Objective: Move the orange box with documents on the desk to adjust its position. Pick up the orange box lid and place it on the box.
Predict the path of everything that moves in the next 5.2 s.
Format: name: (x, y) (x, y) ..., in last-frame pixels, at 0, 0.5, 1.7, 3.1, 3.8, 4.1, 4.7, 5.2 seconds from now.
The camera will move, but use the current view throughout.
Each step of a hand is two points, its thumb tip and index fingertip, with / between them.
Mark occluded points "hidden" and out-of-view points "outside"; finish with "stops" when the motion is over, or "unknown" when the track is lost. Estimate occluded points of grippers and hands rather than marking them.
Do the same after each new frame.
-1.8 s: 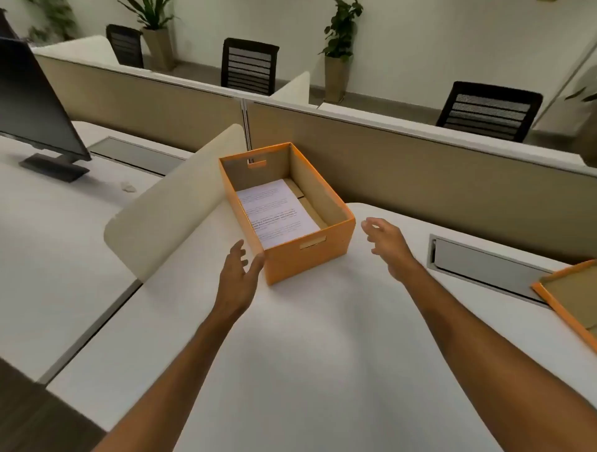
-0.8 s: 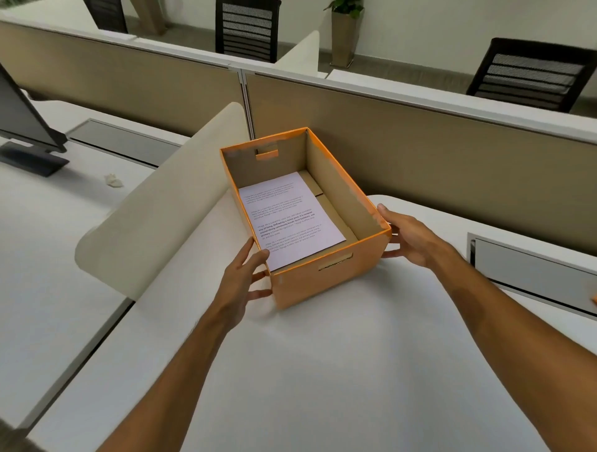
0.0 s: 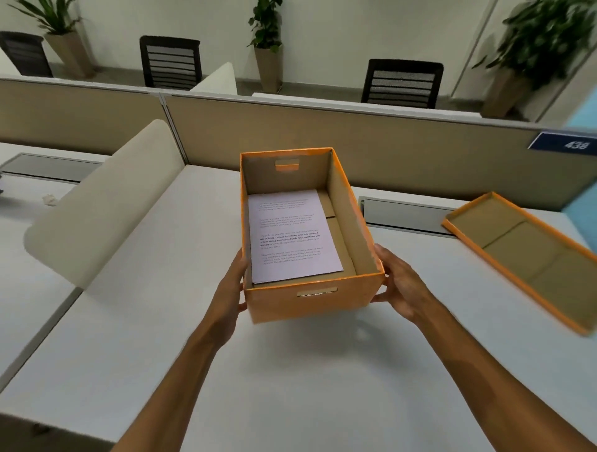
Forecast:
orange box with documents: (303, 238) (352, 289) (364, 329) (289, 306) stops
orange box lid: (527, 258) (527, 258) (527, 258) (527, 258) (527, 258) (527, 258) (528, 249) (548, 233)
left hand: (246, 251)/(252, 240) (300, 321)/(307, 303) (307, 407)/(316, 384) outside/(585, 384) outside/(563, 309) (565, 302)/(550, 305) (556, 288)/(548, 286) outside/(583, 259)
right hand: (374, 245)/(360, 246) (456, 346)/(433, 332) outside/(451, 431) outside outside outside (587, 323)/(591, 316) outside

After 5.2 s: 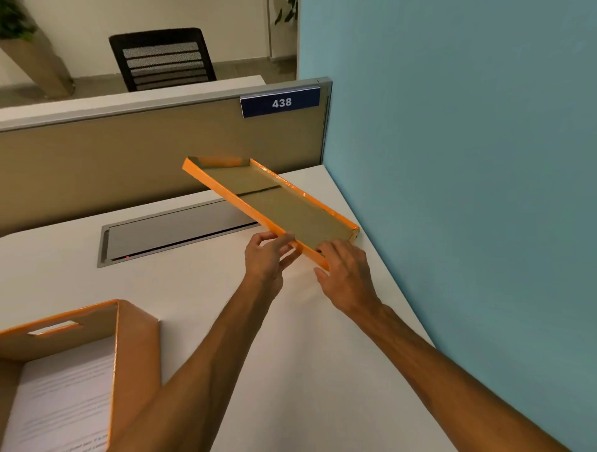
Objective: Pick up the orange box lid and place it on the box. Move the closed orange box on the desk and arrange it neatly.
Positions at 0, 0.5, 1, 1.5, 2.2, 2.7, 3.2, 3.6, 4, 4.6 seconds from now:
orange box lid: (275, 207) (272, 153) (296, 213) (252, 250) (50, 377) (24, 449) outside outside outside (75, 432)
left hand: (293, 237)/(283, 233) (330, 219)/(303, 208) (240, 348)/(213, 330) (157, 430)/(139, 393) outside outside outside outside outside outside
right hand: (313, 275)/(323, 252) (329, 258)/(337, 248) (394, 352)/(389, 300) (356, 370)/(359, 330) outside outside outside outside outside (75, 450)/(118, 407)

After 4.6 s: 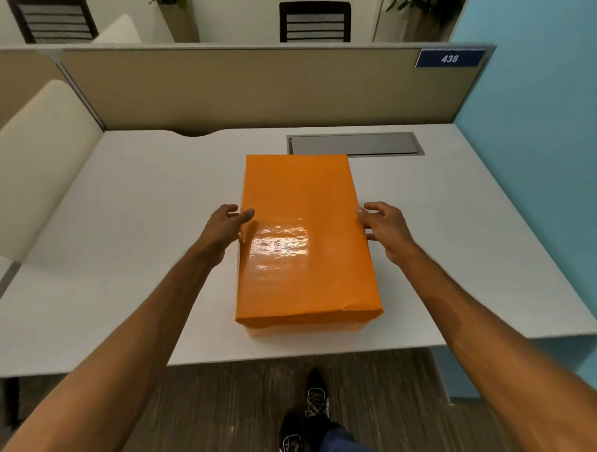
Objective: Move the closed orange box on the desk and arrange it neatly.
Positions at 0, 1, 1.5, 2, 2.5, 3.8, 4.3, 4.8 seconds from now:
orange box with documents: (306, 328) (306, 328) (306, 328) (306, 328) (306, 328) (306, 328) (122, 220) (111, 203)
orange box lid: (303, 235) (304, 242) (305, 238) (304, 239) (303, 236) (163, 174) (109, 144) (101, 131)
left hand: (253, 206)/(238, 204) (251, 173)/(247, 182) (245, 201)/(235, 201) (243, 242)/(242, 239) (250, 258)/(241, 243) (105, 191)/(105, 183) (55, 159)/(58, 151) (51, 145)/(55, 138)
right hand: (359, 208)/(366, 204) (346, 170)/(343, 180) (351, 189)/(348, 193) (359, 234)/(361, 230) (352, 249)/(358, 234) (208, 181)/(223, 173) (147, 151)/(165, 145) (137, 138)/(154, 133)

